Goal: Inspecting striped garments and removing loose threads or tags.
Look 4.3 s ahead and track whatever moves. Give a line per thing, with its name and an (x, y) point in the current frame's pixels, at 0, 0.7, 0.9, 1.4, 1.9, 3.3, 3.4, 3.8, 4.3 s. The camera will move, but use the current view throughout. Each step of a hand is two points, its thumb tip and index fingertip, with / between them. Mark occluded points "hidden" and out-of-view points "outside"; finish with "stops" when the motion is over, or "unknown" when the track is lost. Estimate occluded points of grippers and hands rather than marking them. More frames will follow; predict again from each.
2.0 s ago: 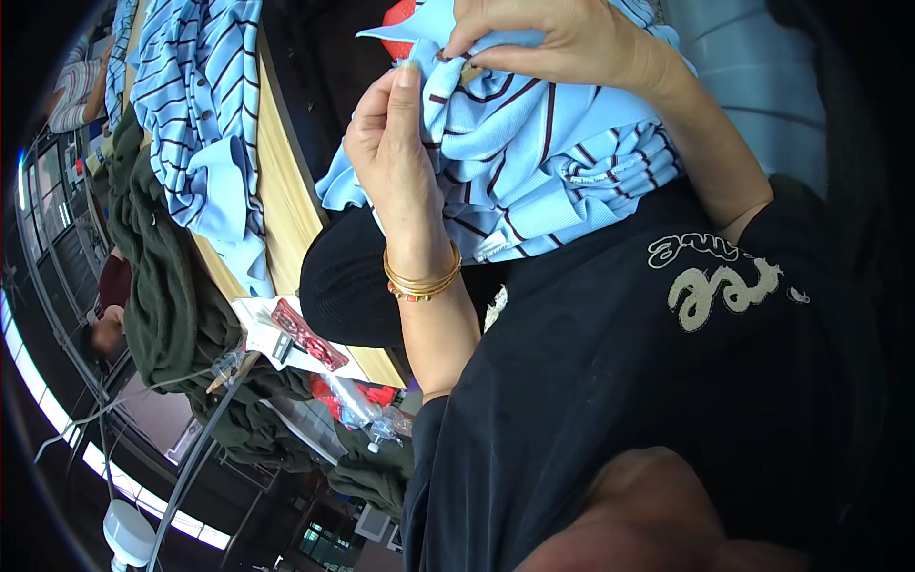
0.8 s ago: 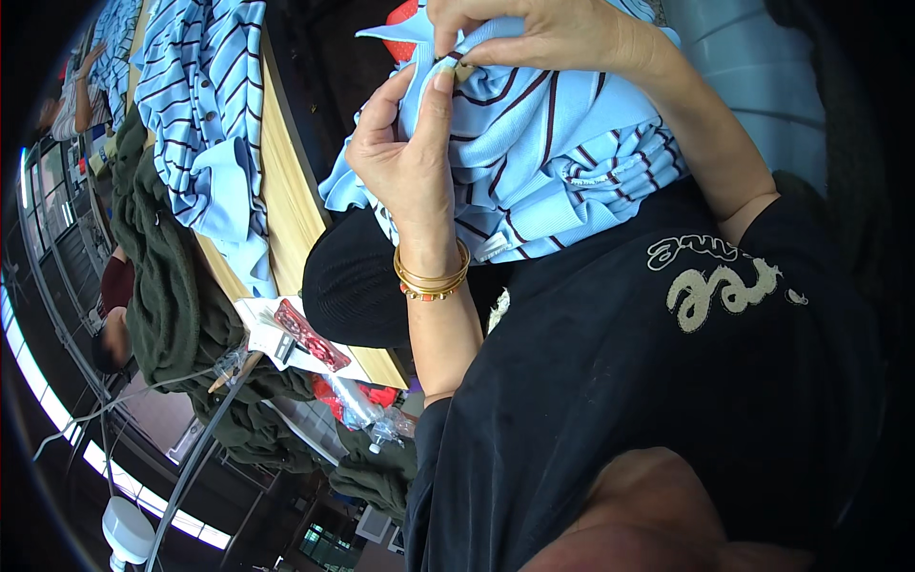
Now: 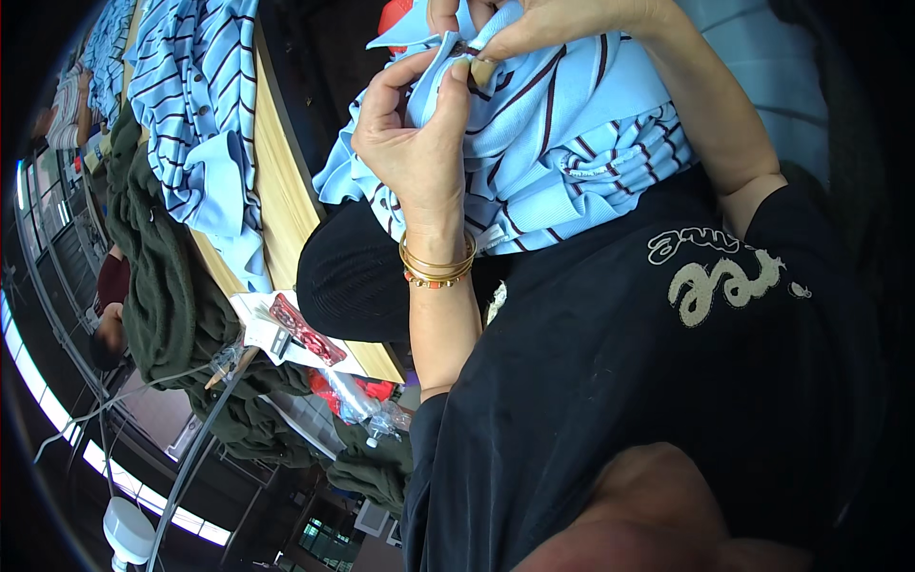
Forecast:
light blue striped collared garment: (522, 140) (537, 124) (540, 109) (531, 116) (536, 124) (543, 196) (552, 197) (566, 198) (608, 203)
left hand: (457, 67)/(434, 52) (472, 58)/(445, 43) (476, 47)/(448, 31) (467, 60)/(443, 44) (478, 75)/(459, 66) (504, 158)/(495, 148) (511, 161)/(506, 151) (525, 162)/(520, 149) (565, 154)/(562, 147)
right hand: (479, 58)/(454, 36) (505, 43)/(493, 24) (505, 28)/(493, 16) (490, 37)/(476, 32) (495, 59)/(449, 41) (534, 124)/(513, 114) (543, 125)/(525, 114) (558, 124)/(541, 114) (594, 131)/(584, 116)

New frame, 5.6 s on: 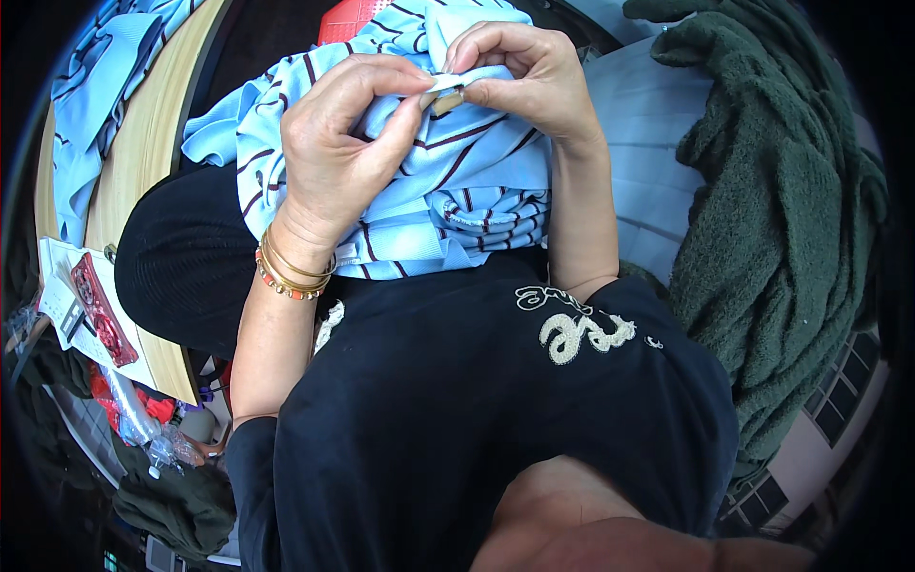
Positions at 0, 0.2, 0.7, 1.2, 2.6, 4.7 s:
light blue striped collared garment: (429, 172) (423, 169) (413, 163) (391, 102) (434, 76) (305, 108)
left hand: (418, 100)/(422, 85) (410, 94)/(413, 79) (397, 88)/(397, 77) (355, 57)/(352, 46) outside unknown
right hand: (462, 93)/(460, 69) (455, 89)/(452, 65) (442, 85)/(438, 61) (394, 64)/(389, 46) outside unknown

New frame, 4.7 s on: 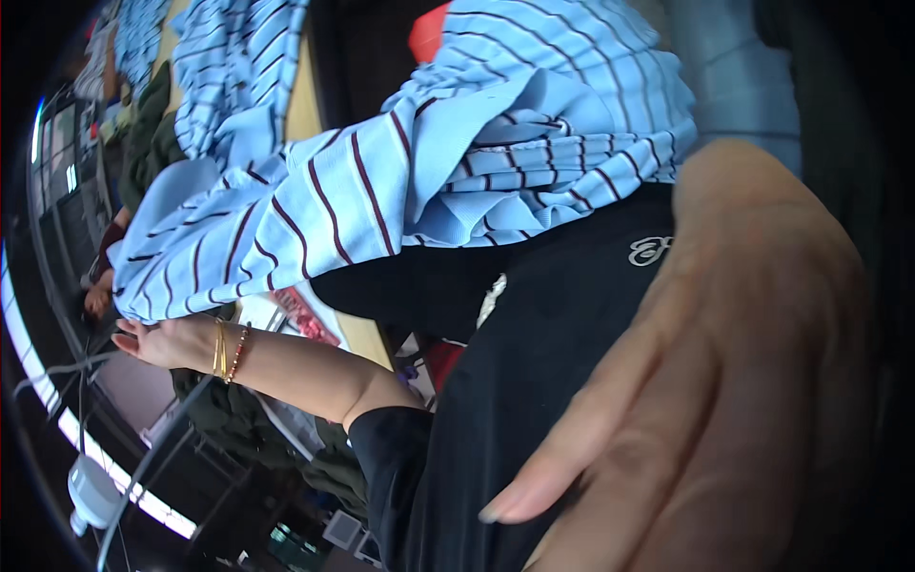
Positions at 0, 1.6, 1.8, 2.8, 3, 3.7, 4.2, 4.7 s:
light blue striped collared garment: (457, 150) (448, 174) (443, 180) (384, 165) (423, 153) (440, 157) (445, 121) (427, 116)
left hand: (126, 332)/(119, 322) (492, 226)/(458, 228) (491, 222)/(457, 231) (210, 98)/(246, 69) (365, 114)/(352, 113) (441, 78)/(419, 94) (425, 57)/(421, 61) (430, 59)/(424, 62)
right hand: (117, 351)/(100, 332) (484, 172)/(486, 149) (471, 99)/(464, 106) unknown

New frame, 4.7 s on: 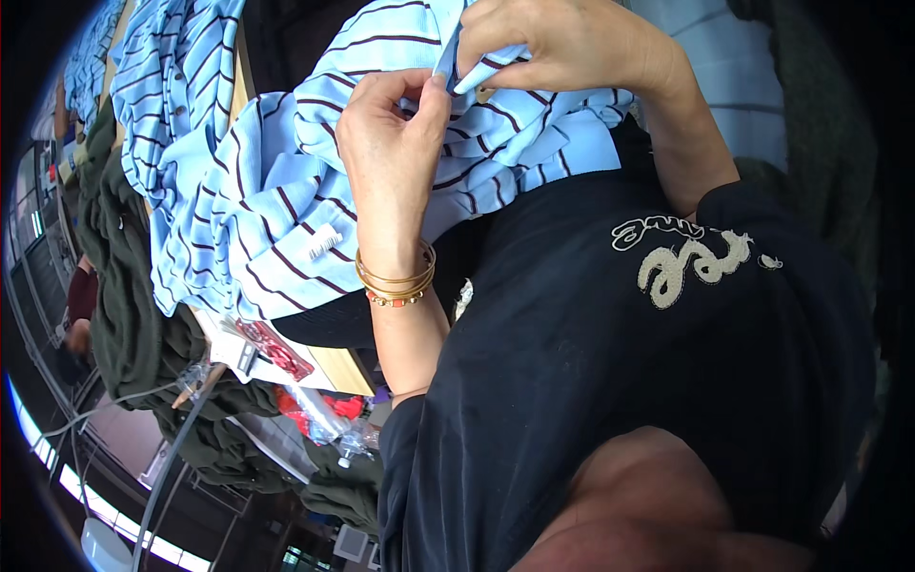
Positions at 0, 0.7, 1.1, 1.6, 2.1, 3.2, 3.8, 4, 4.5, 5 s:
light blue striped collared garment: (443, 150) (433, 125) (438, 118) (453, 112) (443, 105) (457, 92) (462, 98) (455, 100) (489, 102) (491, 104)
left hand: (440, 82)/(429, 84) (404, 37)/(410, 31) (417, 25)/(419, 22) (424, 12)/(423, 18) (421, 2)/outside outside (406, 4)/outside (400, 11)/outside (443, 0)/outside (458, 19)/(435, 4)
right hand: (500, 82)/(474, 62) (488, 14)/(469, 7) (489, 2)/outside outside outside outside outside outside outside (491, 2)/outside

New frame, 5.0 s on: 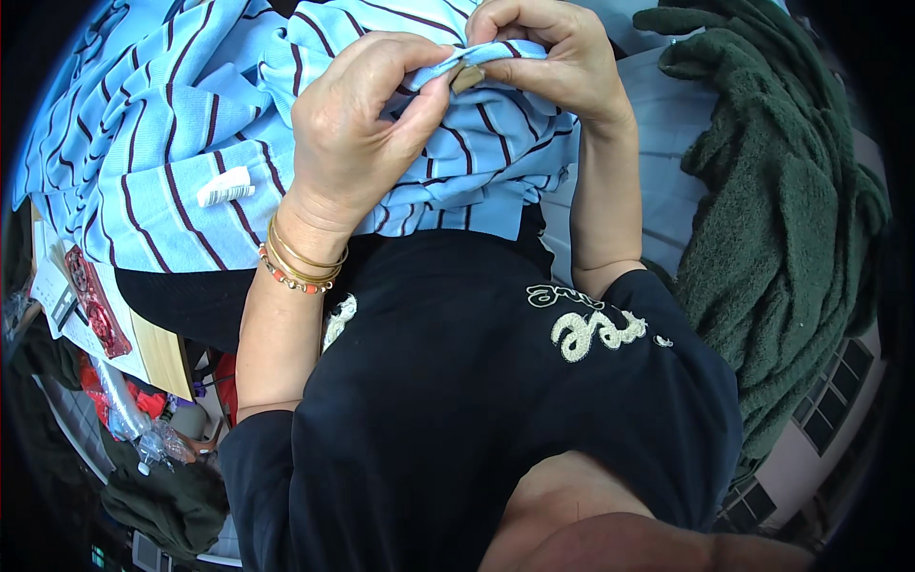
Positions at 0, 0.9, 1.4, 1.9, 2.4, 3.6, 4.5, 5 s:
light blue striped collared garment: (422, 160) (420, 157) (410, 158) (404, 160) (402, 161) (400, 149) (373, 148) (371, 141)
left hand: (449, 76)/(446, 54) (429, 79)/(438, 52) (427, 85)/(429, 62) (425, 84)/(427, 62) (421, 94)/(421, 72) (436, 82)/(420, 63) (392, 64)/(395, 64) (397, 62)/(405, 57)
right hand: (480, 76)/(479, 51) (460, 69)/(462, 45) (460, 82)/(459, 56) (458, 90)/(457, 60) (457, 95)/(453, 64) (459, 112)/(454, 89) (448, 90)/(443, 73) (444, 73)/(433, 69)

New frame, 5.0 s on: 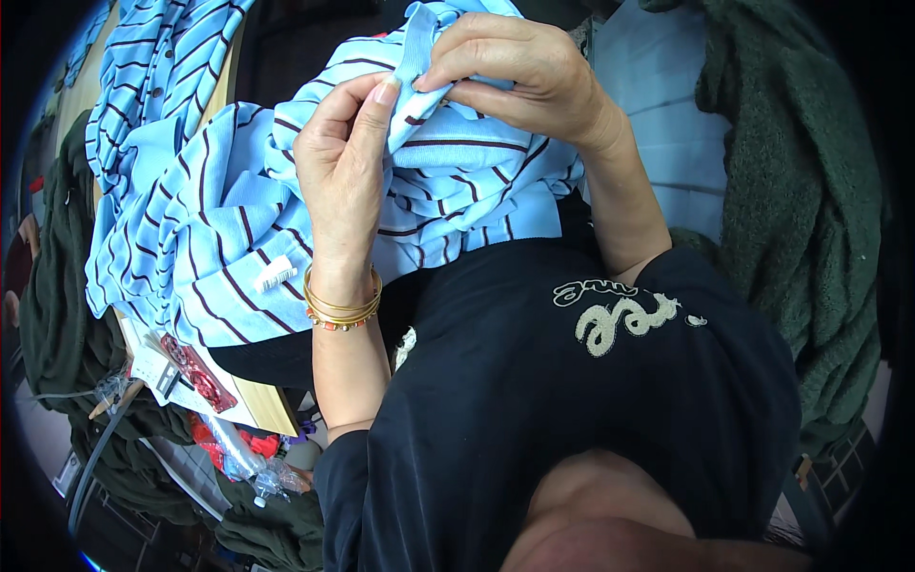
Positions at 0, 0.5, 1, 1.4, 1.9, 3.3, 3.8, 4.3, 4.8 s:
light blue striped collared garment: (400, 179) (404, 181) (416, 193) (419, 193) (420, 188) (422, 194) (421, 195) (421, 195) (414, 193)
left hand: (389, 86)/(399, 77) (423, 96)/(398, 81) (419, 97)/(404, 84) (425, 104)/(412, 88) (415, 109)/(404, 94) (406, 104)/(392, 98) (407, 112)/(401, 102) (405, 112)/(396, 99) (398, 107)/(389, 93)
right hand: (450, 78)/(433, 79) (439, 81)/(407, 57) (435, 85)/(429, 60) (441, 99)/(435, 73) (430, 105)/(434, 86) (421, 96)/(423, 75) (433, 98)/(408, 73) (426, 98)/(405, 78) (421, 94)/(425, 77)

